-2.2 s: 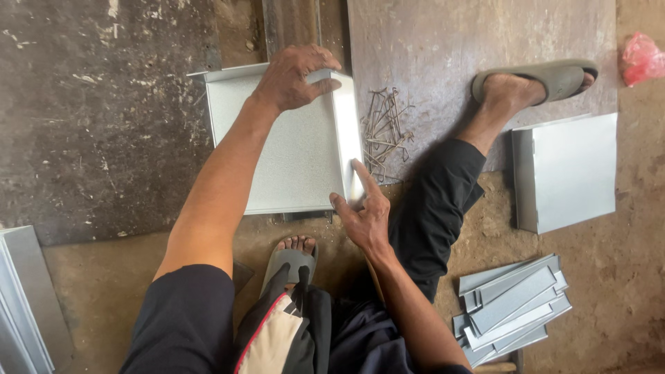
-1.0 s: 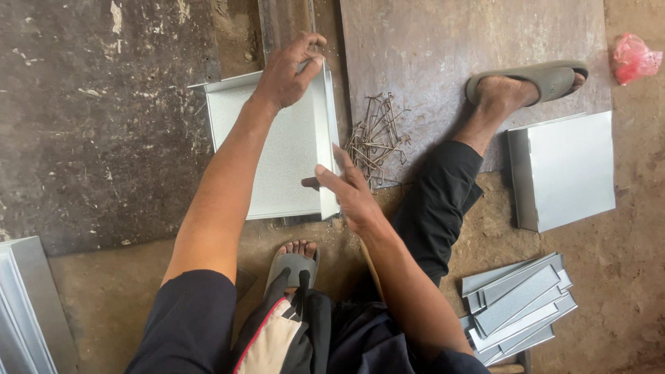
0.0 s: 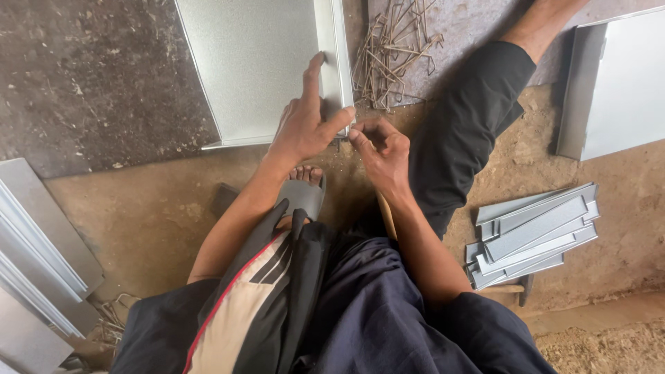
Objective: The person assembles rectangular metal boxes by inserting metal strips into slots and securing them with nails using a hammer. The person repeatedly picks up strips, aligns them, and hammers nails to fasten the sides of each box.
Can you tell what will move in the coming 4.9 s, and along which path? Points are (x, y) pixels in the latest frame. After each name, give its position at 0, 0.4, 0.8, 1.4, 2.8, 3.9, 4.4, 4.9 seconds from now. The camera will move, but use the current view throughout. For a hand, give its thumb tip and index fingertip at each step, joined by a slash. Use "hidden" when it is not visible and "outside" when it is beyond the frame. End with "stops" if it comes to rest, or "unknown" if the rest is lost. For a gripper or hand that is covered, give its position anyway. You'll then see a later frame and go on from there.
folded metal side strip: (332, 47) (329, 51) (330, 60) (330, 62) (333, 35) (334, 25) (335, 28) (345, 29)
wooden-handled hammer: (387, 213) (387, 213) (387, 213) (387, 213) (387, 213) outside outside outside
left hand: (350, 113)/(315, 53) (345, 102)/(310, 43) (343, 107)/(309, 50) (344, 105)/(309, 48) (337, 104)/(332, 104) outside outside outside
right hand: (352, 134)/(355, 131) (345, 137)/(349, 131) (343, 142)/(345, 137) (343, 137)/(349, 129) (342, 126)/(346, 120) (381, 29)/outside outside outside

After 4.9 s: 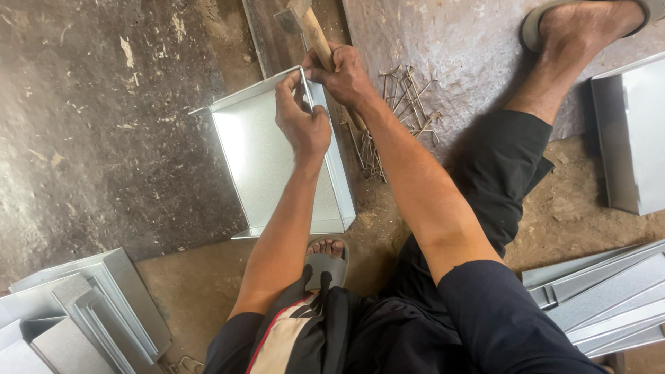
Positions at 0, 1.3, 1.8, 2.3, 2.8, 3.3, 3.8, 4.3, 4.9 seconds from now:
wooden-handled hammer: (328, 60) (379, 184) (405, 243) (398, 264) (387, 314) (387, 314) (387, 314) (394, 254) (400, 239)
dark iron backing block: (257, 291) (257, 291) (257, 291) (257, 291) (257, 291) (245, 293) (303, 198) (312, 205) (314, 200)
left hand: (313, 105)/(300, 73) (325, 90)/(306, 67) (364, 183)/(334, 142) (348, 190)/(324, 147) (265, 286)/(260, 275) (237, 289)/(231, 273) (320, 191)/(307, 164) (334, 192)/(338, 154) (331, 192)/(336, 161)
right hand: (299, 72)/(301, 64) (378, 171)/(370, 172) (398, 220)/(397, 204) (393, 233)/(396, 212) (371, 220)/(383, 193) (341, 209)/(354, 177) (340, 210)/(352, 176) (387, 256)/(400, 248) (418, 244)/(412, 272)

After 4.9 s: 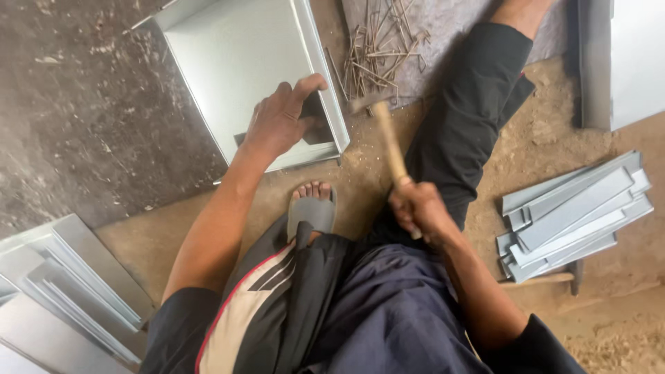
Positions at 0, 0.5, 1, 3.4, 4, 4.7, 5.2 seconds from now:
open sheet-metal box tray: (253, 83) (253, 83) (253, 83) (177, 99) (239, 76) stops
folded metal side strip: (318, 62) (318, 62) (318, 62) (261, 79) (164, 96) (185, 99) (185, 99)
wooden-handled hammer: (395, 161) (416, 140) (360, 51) (387, 196) stops
dark iron backing block: (301, 123) (299, 117) (268, 21) (241, 247) stops
left hand: (315, 122)/(320, 82) (315, 118)/(304, 45) (285, 14)/outside (96, 41)/(87, 18) (189, 109)/(179, 107) (170, 140)/(148, 129) (191, 150)/(187, 143)
right hand: (408, 171)/(404, 199) (418, 152)/(406, 181) (376, 74)/(372, 98) (389, 149)/(391, 151) (333, 113)/(337, 109) (379, 67)/(383, 67) (386, 81)/(385, 76)

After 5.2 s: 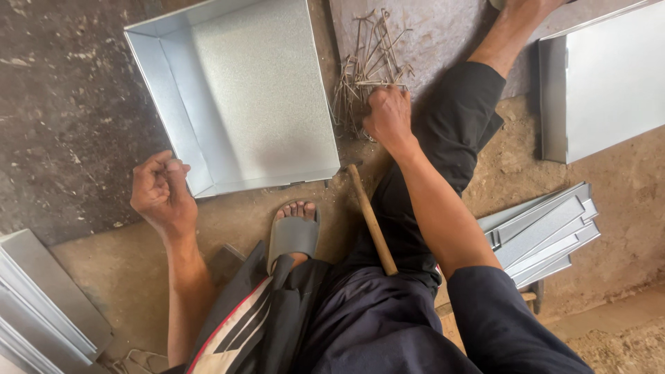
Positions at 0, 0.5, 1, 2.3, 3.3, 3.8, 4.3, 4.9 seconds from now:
thin bent wire pin: hidden (395, 89) (349, 189) (363, 160) outside hidden hidden hidden
thin bent wire pin: hidden hidden (358, 224) (338, 157) (293, 83) (293, 81) (332, 109) (355, 176)
left hand: (173, 165)/(169, 158) (181, 149)/(178, 143) (347, 148)/(350, 147) (290, 132)/(314, 151) (260, 52)/(278, 73) (260, 50)/(279, 72) (293, 98)/(328, 85) (361, 186)/(364, 154)
right hand: (373, 109)/(372, 104) (412, 87)/(412, 90) (351, 186)/(347, 179) (391, 156)/(389, 161) outside outside (345, 114)/(334, 109) (376, 173)/(373, 184)

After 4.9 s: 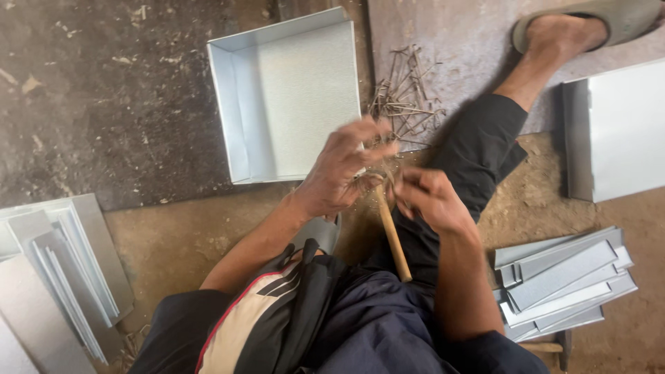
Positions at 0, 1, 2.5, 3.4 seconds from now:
open sheet-metal box tray: (288, 99) (291, 117) (293, 122) (301, 121)
folded metal side strip: (230, 112) (237, 122) (235, 132) (237, 130)
thin bent wire pin: (380, 177) (390, 180) (361, 180) hidden
left hand: (385, 184)/(390, 153) (331, 184)/(334, 175) (331, 183)/(333, 173) (345, 185)/(335, 180)
right hand: (400, 179)/(396, 189) (422, 171)/(409, 178) (387, 173)/(378, 177) (461, 197)/(470, 187)

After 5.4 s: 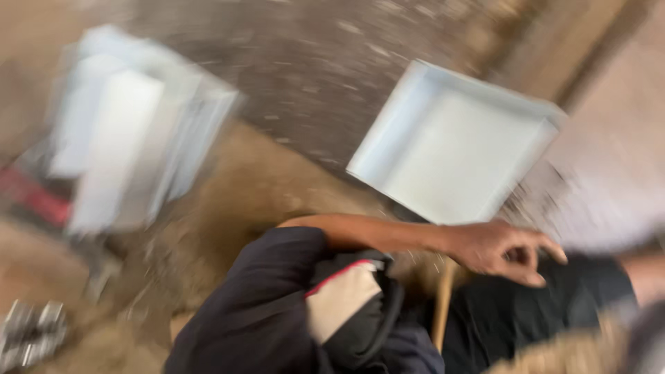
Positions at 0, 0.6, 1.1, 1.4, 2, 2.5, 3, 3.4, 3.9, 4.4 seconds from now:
folded metal side strip: hidden (529, 263) (500, 229) (516, 239) (542, 263) (525, 205) (526, 197) (527, 196) (525, 194) (529, 191)
folded metal side strip: hidden (530, 266) (582, 364) outside stops
left hand: (536, 284)/(562, 261) (514, 302)/(520, 268) (503, 268)/(500, 258) (503, 267)/(512, 253) (538, 255)/(549, 259) (538, 148)/(547, 133) (542, 157)/(551, 133) (542, 155)/(552, 132) (542, 154)/(554, 134) (549, 152)/(561, 129)
right hand: (556, 338)/(579, 331) (468, 309)/(475, 321) (525, 360)/(515, 371) outside (509, 317)/(551, 280) (484, 246)/(533, 228) (482, 244)/(528, 221) (480, 234)/(537, 216) (478, 234)/(527, 218) (488, 233)/(535, 210)

